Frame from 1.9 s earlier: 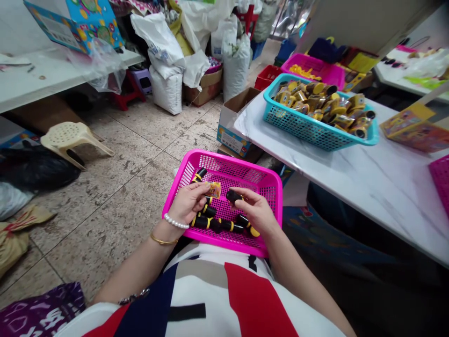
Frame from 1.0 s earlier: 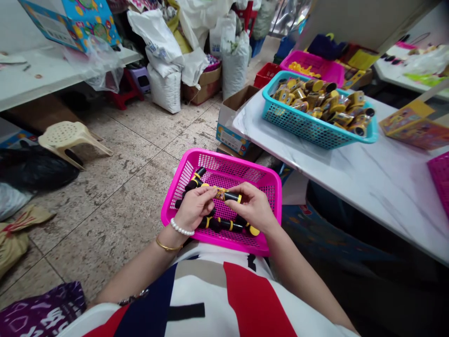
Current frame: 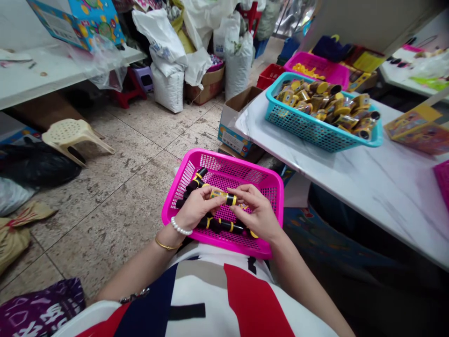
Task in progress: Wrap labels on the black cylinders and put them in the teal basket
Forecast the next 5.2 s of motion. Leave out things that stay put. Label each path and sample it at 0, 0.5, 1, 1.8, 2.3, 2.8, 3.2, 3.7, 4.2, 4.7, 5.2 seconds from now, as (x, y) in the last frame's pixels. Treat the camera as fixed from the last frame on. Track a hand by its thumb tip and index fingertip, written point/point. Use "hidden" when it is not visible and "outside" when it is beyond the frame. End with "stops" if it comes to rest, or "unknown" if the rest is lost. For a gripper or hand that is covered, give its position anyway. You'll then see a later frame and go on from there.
black cylinder with yellow cap: (229, 199) (228, 201) (232, 207) (326, 99) hidden hidden hidden hidden hidden hidden hidden
yellow printed label sleeve: (220, 196) (226, 201) (230, 206) (326, 99) hidden hidden hidden hidden hidden hidden hidden
yellow printed label sleeve: hidden hidden hidden hidden hidden hidden (232, 199) (227, 202) (227, 197) (220, 195) (217, 192)
left hand: (228, 199)/(226, 197) (229, 203)/(229, 198) (229, 199)/(228, 205) (230, 199)/(227, 207) (217, 189)/(216, 194) (219, 190)/(217, 195) (222, 192)/(219, 196) (224, 195)/(222, 199) (223, 196)/(226, 195) (222, 194)/(222, 197) (217, 190)/(218, 193)
right hand: (233, 206)/(229, 189) (234, 207)/(235, 199) (234, 209)/(232, 199) (324, 106)/(331, 97) (234, 205)/(232, 200) (231, 218)/(227, 210) (237, 199)/(237, 200) (228, 194)/(228, 199) (231, 192)/(229, 202) (225, 194)/(224, 203) (227, 234)/(214, 227)

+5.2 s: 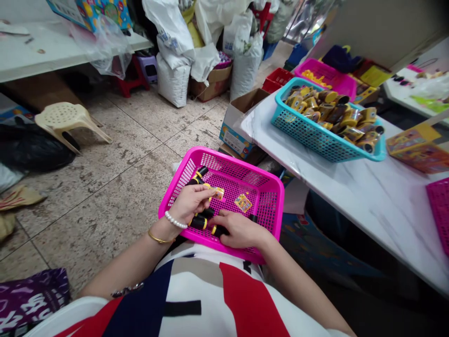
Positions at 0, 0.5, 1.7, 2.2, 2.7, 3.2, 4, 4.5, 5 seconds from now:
black cylinder with yellow cap: (220, 230) (234, 196) (230, 201) (226, 203) (229, 206) (224, 212) (264, 169) hidden hidden
yellow printed label sleeve: (217, 193) (221, 195) (218, 197) (224, 202) (227, 206) (223, 211) (264, 170) hidden hidden
left hand: (218, 191)/(218, 193) (220, 192)/(220, 193) (228, 200)/(226, 195) (228, 202)/(229, 199) (230, 200)/(230, 200) (227, 196)/(224, 208) (233, 205)/(229, 204) (212, 181)/(210, 185) (220, 190)/(217, 194)
right hand: (224, 236)/(210, 227) (235, 199)/(238, 189) (230, 208)/(234, 196) (234, 211)/(232, 200) (235, 211)/(233, 198) (230, 213)/(230, 208) (267, 173)/(268, 165) (228, 193)/(227, 190) (224, 221)/(223, 215)

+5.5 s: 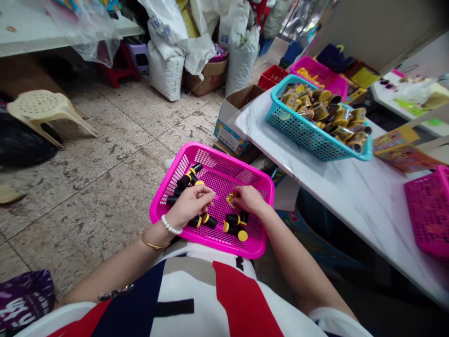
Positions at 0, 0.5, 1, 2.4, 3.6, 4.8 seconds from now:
black cylinder with yellow cap: hidden hidden hidden (203, 209) (232, 189) (225, 196)
yellow printed label sleeve: (231, 198) (233, 192) (230, 186) (208, 184) (215, 191) (215, 193)
left hand: (217, 194)/(214, 198) (218, 197)/(215, 199) (216, 192)/(216, 195) (206, 185)/(206, 183) (210, 189)/(209, 189) (213, 188)/(210, 191)
right hand: (236, 199)/(237, 199) (236, 191)/(237, 194) (232, 188)/(234, 191) (207, 214)/(203, 206) (231, 193)/(236, 185) (220, 200)/(230, 192)

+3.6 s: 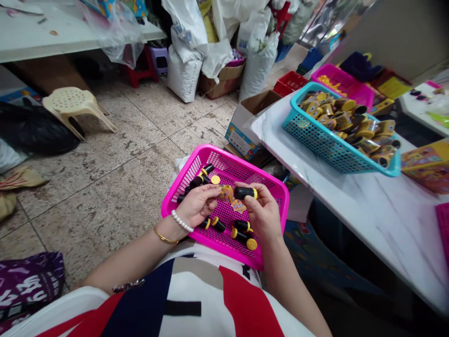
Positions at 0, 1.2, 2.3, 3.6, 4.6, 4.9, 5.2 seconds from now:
black cylinder with yellow cap: (245, 193) (237, 199) (228, 202) (226, 209) (228, 205) (230, 205) (233, 201)
yellow printed label sleeve: (227, 194) (227, 196) (225, 200) (226, 206) (227, 204) (229, 204) (233, 201)
left hand: (222, 191)/(220, 191) (225, 191)/(222, 193) (231, 204)/(232, 196) (231, 199)/(223, 208) (229, 192)/(228, 206) (227, 191)/(224, 197) (230, 201)/(229, 200)
right hand: (244, 197)/(249, 190) (232, 203)/(242, 196) (236, 211)/(234, 198) (232, 216)/(231, 205) (231, 211)/(232, 195) (233, 208)/(234, 194) (233, 206)/(231, 198)

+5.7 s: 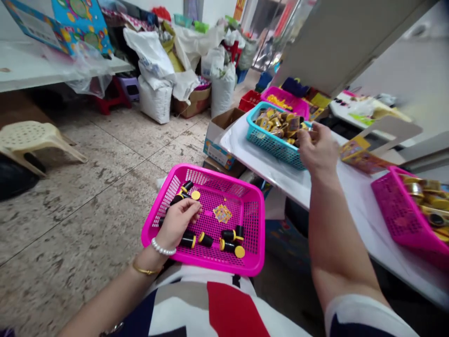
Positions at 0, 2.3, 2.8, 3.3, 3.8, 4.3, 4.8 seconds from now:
yellow printed label sleeve: hidden hidden hidden hidden (202, 209) (205, 218) (237, 213)

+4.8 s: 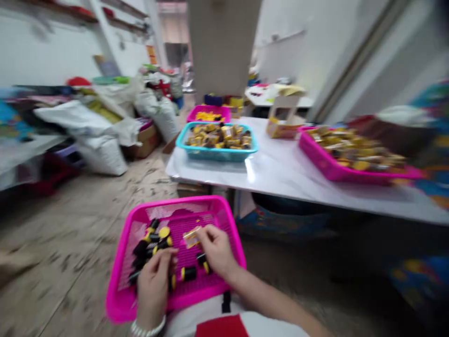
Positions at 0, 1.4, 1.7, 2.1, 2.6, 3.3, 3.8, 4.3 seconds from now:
black cylinder with yellow cap: hidden (189, 255) (174, 249) (173, 249) (174, 250) (168, 254) (162, 257) (165, 254)
yellow printed label sleeve: (192, 236) (163, 249) (162, 249) (162, 252) (164, 252) (156, 257) (159, 258) (164, 254)
left hand: (169, 252)/(175, 254) (158, 248)/(163, 248) (156, 247)/(161, 247) (157, 248)/(162, 252) (157, 248)/(163, 251) (165, 257)/(167, 250) (166, 253)/(169, 246) (160, 251)/(166, 248)
right hand: (196, 231)/(197, 244) (191, 258)/(187, 252) (178, 250)/(172, 242) (175, 251)/(165, 240) (174, 252)/(164, 245) (170, 257)/(164, 248) (173, 256)/(167, 252) (171, 257)/(169, 249)

